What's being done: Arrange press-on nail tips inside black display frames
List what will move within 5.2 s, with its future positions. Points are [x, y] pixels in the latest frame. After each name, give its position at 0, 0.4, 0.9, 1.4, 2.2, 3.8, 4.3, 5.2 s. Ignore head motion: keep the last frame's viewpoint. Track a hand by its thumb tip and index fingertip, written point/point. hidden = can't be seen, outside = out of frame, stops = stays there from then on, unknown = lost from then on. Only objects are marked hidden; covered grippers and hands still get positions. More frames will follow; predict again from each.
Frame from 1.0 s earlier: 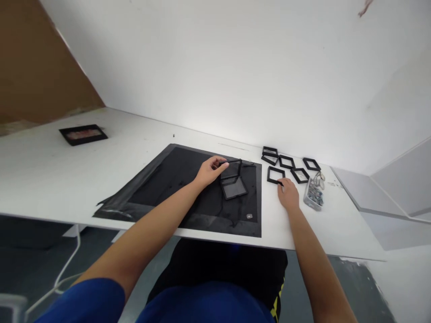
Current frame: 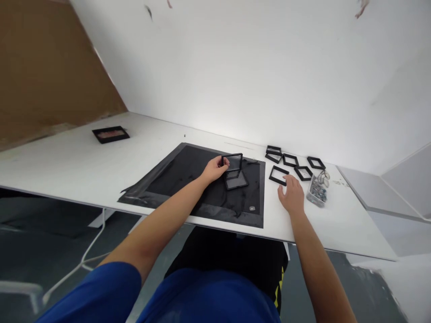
clear plastic tub of nail tips: [318, 191] [317, 190] [306, 205] [300, 200] stops
translucent pale nail tip: hidden hidden hidden hidden [311, 185] [241, 177] [235, 187] [222, 178]
right hand: [280, 185]/[285, 177] [315, 195]/[325, 193] [308, 212]/[312, 211] [300, 199]/[304, 197] [311, 187]/[314, 184] [240, 176]/[240, 172] [233, 187]/[230, 186] [235, 188]/[232, 183]

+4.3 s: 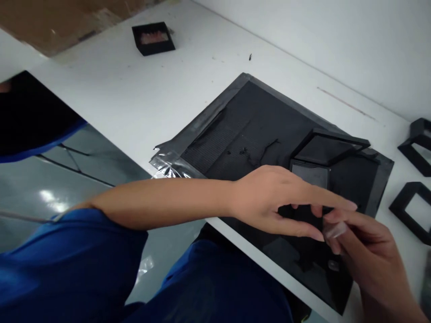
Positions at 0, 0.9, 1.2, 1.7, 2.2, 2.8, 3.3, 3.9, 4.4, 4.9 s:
translucent pale nail tip: [335, 231] [300, 174] [298, 176] [300, 175] [302, 166] stops
left hand: [322, 239]/[346, 215] [298, 179]/[305, 168] [297, 182]/[297, 171] [295, 172]/[303, 172] [297, 169]/[313, 162] [298, 172]/[300, 168] [300, 171]/[296, 166] [304, 180]/[295, 173] [305, 188]/[305, 183] [312, 192]/[306, 187]
right hand: [330, 226]/[323, 222] [327, 221]/[328, 211] [326, 218]/[327, 210] [329, 212]/[332, 203] [326, 215]/[324, 207] [327, 204]/[315, 198] [335, 205]/[322, 198] [362, 218]/[339, 209] outside outside

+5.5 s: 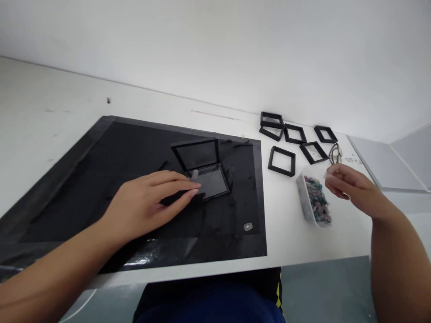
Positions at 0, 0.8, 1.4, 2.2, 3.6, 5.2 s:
translucent pale nail tip: [328, 174] [270, 200] [210, 227] [203, 184] [207, 176] hidden
left hand: [190, 194]/[196, 188] [169, 173]/[179, 170] [189, 245]/[197, 242] [188, 196]/[198, 195] [192, 189]/[193, 178] [275, 216]/[258, 217]

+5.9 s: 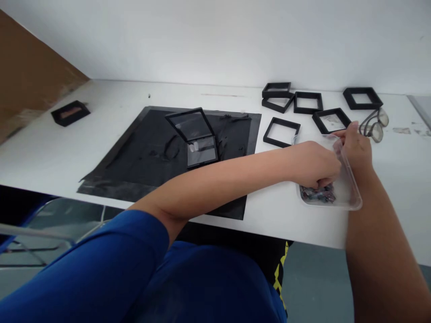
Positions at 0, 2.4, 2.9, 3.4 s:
decorated glittery nail tip: hidden [146, 151] [168, 157] [180, 155]
left hand: [314, 179]/[315, 188] [120, 142]/[144, 128] [145, 149]/[173, 135] [150, 143]/[173, 134]

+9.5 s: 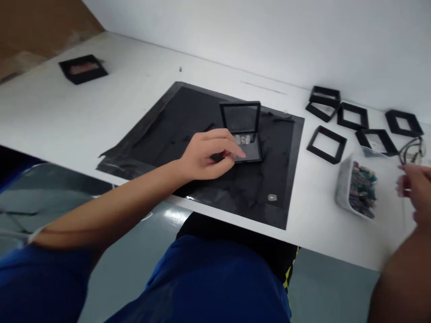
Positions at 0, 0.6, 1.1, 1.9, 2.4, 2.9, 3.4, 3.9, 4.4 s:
clear plastic tub of nail tips: [358, 188] [365, 203] [369, 199] [385, 201] [340, 183] hidden hidden hidden hidden
silvery grey nail tip: hidden hidden hidden hidden [280, 166] [237, 162] [242, 169] [241, 170] [247, 163]
left hand: [235, 155]/[245, 160] [347, 201]/[343, 201] [345, 195]/[345, 199] [403, 199]/[416, 200] [285, 163]/[304, 126] [232, 155]/[259, 136] [239, 158]/[265, 138] [239, 160]/[264, 141] [236, 172]/[242, 171]

